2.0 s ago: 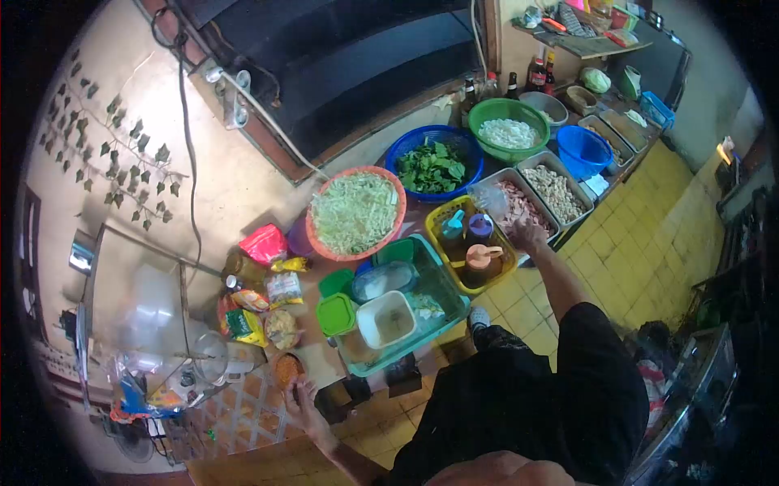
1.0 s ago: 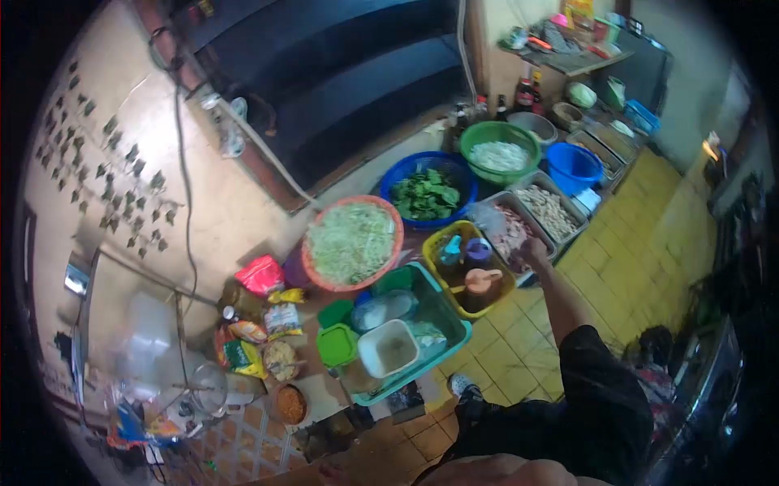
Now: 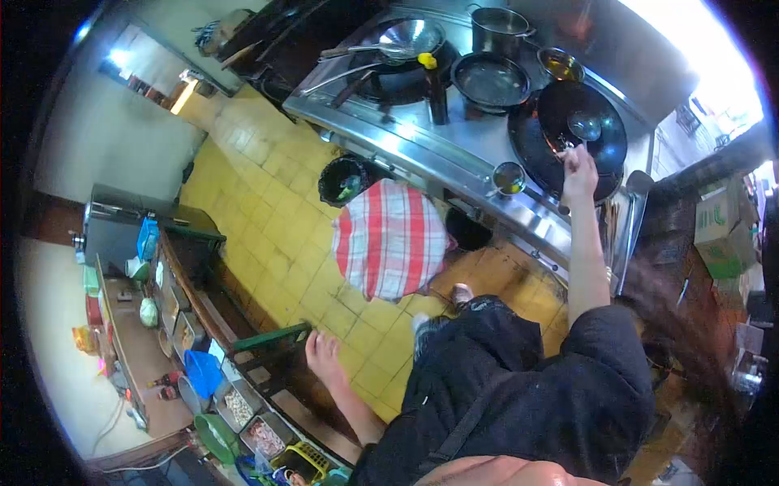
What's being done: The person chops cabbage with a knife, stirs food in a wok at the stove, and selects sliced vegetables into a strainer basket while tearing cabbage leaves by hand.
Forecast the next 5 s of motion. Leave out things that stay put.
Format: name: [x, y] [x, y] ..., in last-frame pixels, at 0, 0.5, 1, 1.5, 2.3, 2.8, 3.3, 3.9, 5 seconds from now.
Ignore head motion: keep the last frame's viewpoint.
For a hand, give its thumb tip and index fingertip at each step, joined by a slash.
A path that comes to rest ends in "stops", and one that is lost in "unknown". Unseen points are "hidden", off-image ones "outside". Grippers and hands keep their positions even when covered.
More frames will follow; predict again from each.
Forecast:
long metal ladle: [584, 146] [587, 158] [611, 138] [604, 149] [612, 162] [612, 169] [613, 158] [610, 161] [581, 179]
small steel cup: [509, 179] [509, 179] [509, 179] [510, 180] [592, 82] [611, 65] [551, 121] [509, 172] [509, 182]
handful of pink meat pieces: [565, 151] [571, 133] stops
left hand: [319, 338]/[315, 332] [400, 235]/[397, 232] [483, 183]/[475, 172] [492, 190]/[497, 163] [582, 93]/[590, 71] [595, 74]/[612, 61] [541, 130]/[539, 127] [501, 186]/[495, 168] [433, 422]/[434, 424]
right hand: [581, 150]/[576, 148] [579, 202]/[585, 201] [614, 188]/[623, 183] [625, 216]/[630, 201] [609, 222]/[619, 214] [606, 226]/[614, 220] [624, 208]/[623, 204] [616, 213]/[619, 203] [531, 278]/[532, 275]

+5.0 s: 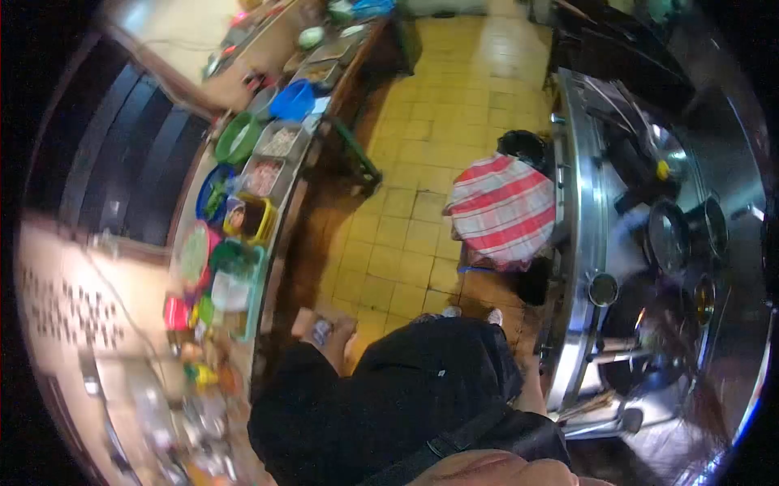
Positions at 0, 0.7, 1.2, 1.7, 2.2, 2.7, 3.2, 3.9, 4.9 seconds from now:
blue plastic strainer basket: [292, 101] [292, 101] [292, 101] [292, 101] [292, 101] [292, 101] [292, 101] [294, 101] [301, 62]
handful of carrot slices: hidden hidden hidden hidden [330, 62] [330, 62] [330, 62] [328, 63] [300, 54]
left hand: [354, 321]/[352, 323] [405, 326]/[399, 324] [368, 285]/[367, 287] [351, 208]/[353, 209] [353, 108]/[352, 111] [333, 48]/[332, 49] [295, 69]/[288, 74] [305, 93]/[303, 100] [303, 58]/[297, 65]
right hand: [524, 352]/[526, 353] [538, 368]/[533, 370] [495, 263]/[494, 267] [430, 184]/[432, 188] [436, 121]/[438, 126] [413, 57]/[418, 61] [335, 36]/[328, 35] [331, 63]/[326, 66] [298, 35]/[295, 37]

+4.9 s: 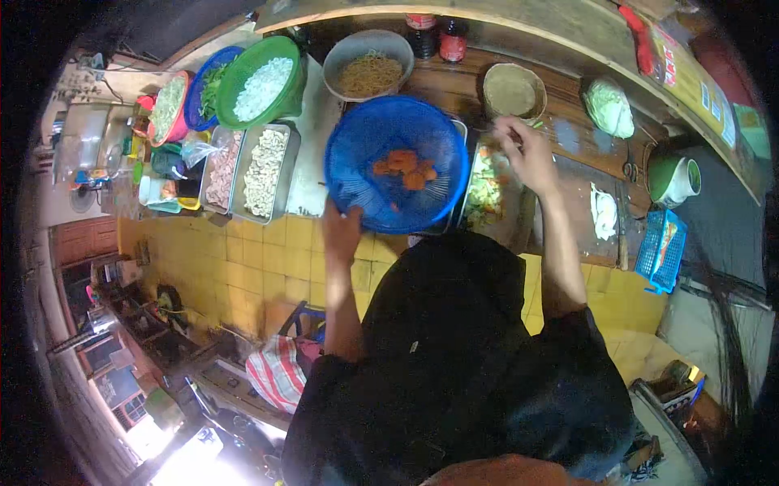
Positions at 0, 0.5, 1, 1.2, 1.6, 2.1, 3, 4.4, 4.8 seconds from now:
blue plastic strainer basket: [397, 165] [369, 175] [399, 178] [412, 181] [389, 187] [398, 187] [394, 188] [388, 186] [395, 188]
handful of carrot slices: [405, 169] [380, 175] [402, 181] [412, 190] [391, 192] [398, 193] [395, 193] [380, 189] [384, 189]
chopped green and pale vegetable pieces: [484, 185] [484, 185] [491, 187] [465, 174] [408, 181] [407, 189] [402, 189] stops
left hand: [357, 203]/[345, 184] [337, 223]/[330, 206] [360, 219]/[343, 201] [370, 216]/[349, 195] [350, 226]/[333, 207] [360, 221]/[340, 203] [355, 224]/[340, 204] [347, 221]/[330, 199] [355, 217]/[336, 193]
right hand: [497, 137]/[492, 124] [505, 194]/[507, 193] [502, 194]/[503, 188] [494, 171]/[486, 164] [497, 173]/[498, 171] [483, 182]/[483, 175] [493, 173]/[495, 173] [485, 204]/[480, 196] [492, 198]/[492, 187]

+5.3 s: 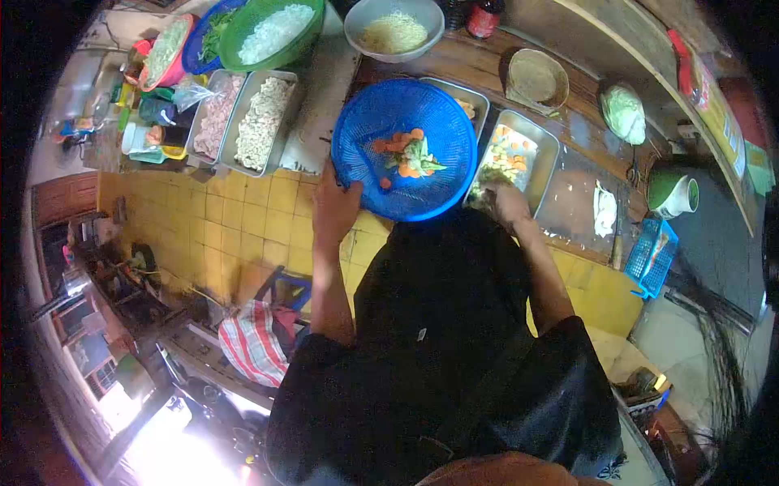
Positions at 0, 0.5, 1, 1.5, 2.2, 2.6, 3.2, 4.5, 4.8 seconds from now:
blue plastic strainer basket: [404, 149] [402, 162] [407, 166] [404, 160] [396, 148] [405, 142] [422, 146] [400, 141] [402, 143]
handful of carrot slices: [399, 151] [397, 161] [401, 164] [396, 154] [392, 141] [400, 135] [413, 139] [398, 132] [396, 134]
chopped green and pale vegetable pieces: [416, 156] [413, 166] [417, 171] [418, 162] [413, 150] [420, 146] [432, 151] [419, 147] [418, 150]
left hand: [355, 180]/[334, 156] [358, 192]/[338, 165] [363, 197]/[341, 167] [349, 198]/[330, 171] [345, 184]/[332, 161] [355, 175]/[334, 148] [372, 174]/[351, 145] [354, 176]/[337, 151] [353, 179]/[334, 152]
right hand: [494, 198]/[488, 188] [488, 194]/[483, 182] [505, 192]/[500, 181] [543, 177]/[540, 166] [505, 181]/[503, 167] [509, 183]/[495, 169] [512, 177]/[512, 167] [497, 168]/[492, 157] [498, 170]/[494, 159]

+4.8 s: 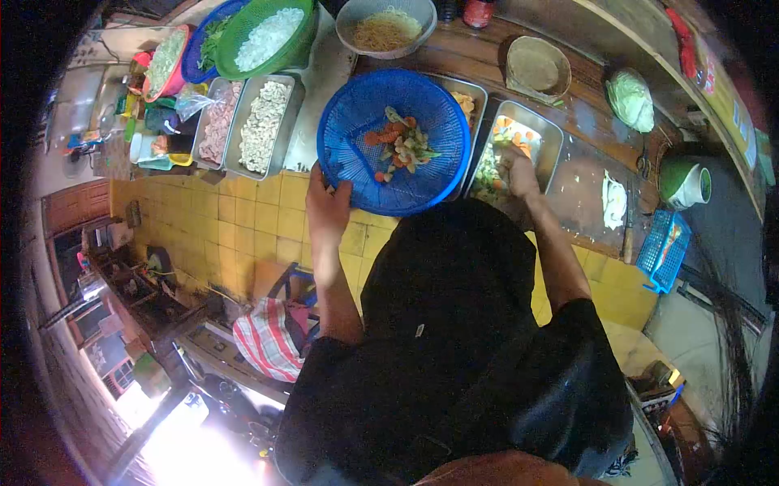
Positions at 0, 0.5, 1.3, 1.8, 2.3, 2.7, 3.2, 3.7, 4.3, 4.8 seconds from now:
blue plastic strainer basket: [394, 142] [404, 143] [394, 146] [399, 146] [418, 135] [429, 134] [414, 130] [394, 143] stops
handful of carrot slices: [388, 134] [398, 134] [389, 138] [393, 137] [410, 128] [420, 125] [412, 123] [391, 136] stops
chopped green and pale vegetable pieces: [411, 148] [420, 151] [409, 153] [412, 154] [428, 145] [436, 146] [426, 144] [409, 154] stops
left hand: [347, 181]/[327, 155] [354, 178]/[337, 153] [346, 184]/[328, 163] [351, 183]/[334, 161] [369, 166]/[353, 141] [378, 161]/[360, 134] [363, 168]/[348, 145] [351, 183]/[335, 163] stops
right hand: [500, 163]/[496, 152] [516, 161]/[512, 153] [510, 140]/[502, 133] [505, 150]/[497, 140] [532, 133]/[527, 118] [535, 136]/[524, 117] [530, 138]/[519, 123] [516, 181]/[514, 175] [502, 177]/[498, 168] [515, 187]/[510, 178]

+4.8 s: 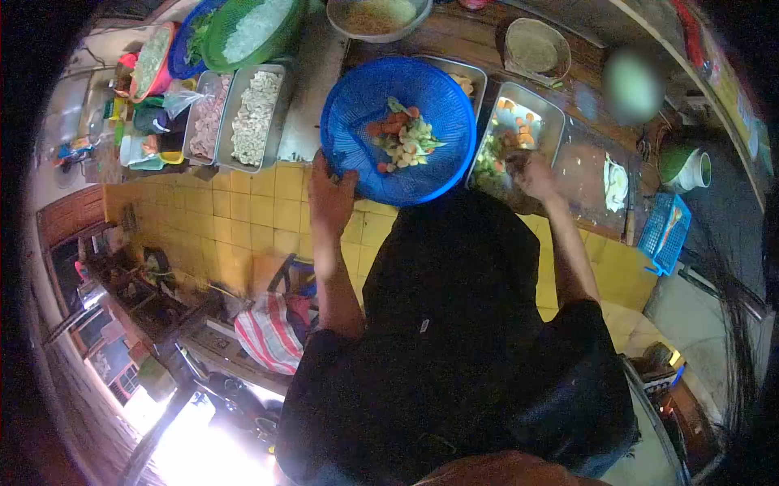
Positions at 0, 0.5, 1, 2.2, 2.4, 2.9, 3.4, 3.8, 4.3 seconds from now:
blue plastic strainer basket: [398, 131] [397, 124] [395, 127] [469, 151] [518, 171] [510, 153] [510, 157] [532, 178] [533, 173]
handful of carrot slices: [392, 124] [388, 115] [384, 119] [474, 139] [523, 159] [513, 137] [513, 149] [531, 167] [519, 158]
chopped green and pale vegetable pieces: [410, 142] [409, 136] [403, 139] [471, 171] [520, 187] [521, 165] [518, 175] [533, 193] [524, 192]
bunch of cut cabbage leaves: [616, 183] [616, 183] [616, 183] [616, 183] [616, 183] [616, 183] [562, 146] [563, 163] [512, 177]
left hand: [350, 170]/[332, 147] [348, 162]/[328, 137] [347, 163]/[324, 139] [396, 149]/[406, 111] [458, 166]/[462, 126] [460, 176]/[453, 143] [453, 173]/[451, 140] [482, 182]/[482, 146] [482, 186]/[477, 149]
right hand: [517, 169]/[512, 161] [500, 155]/[499, 148] [506, 153]/[502, 143] [508, 217]/[530, 202] [553, 218]/[560, 207] [557, 163]/[572, 143] [567, 154]/[570, 140] [577, 178]/[583, 164] [538, 176]/[535, 156]

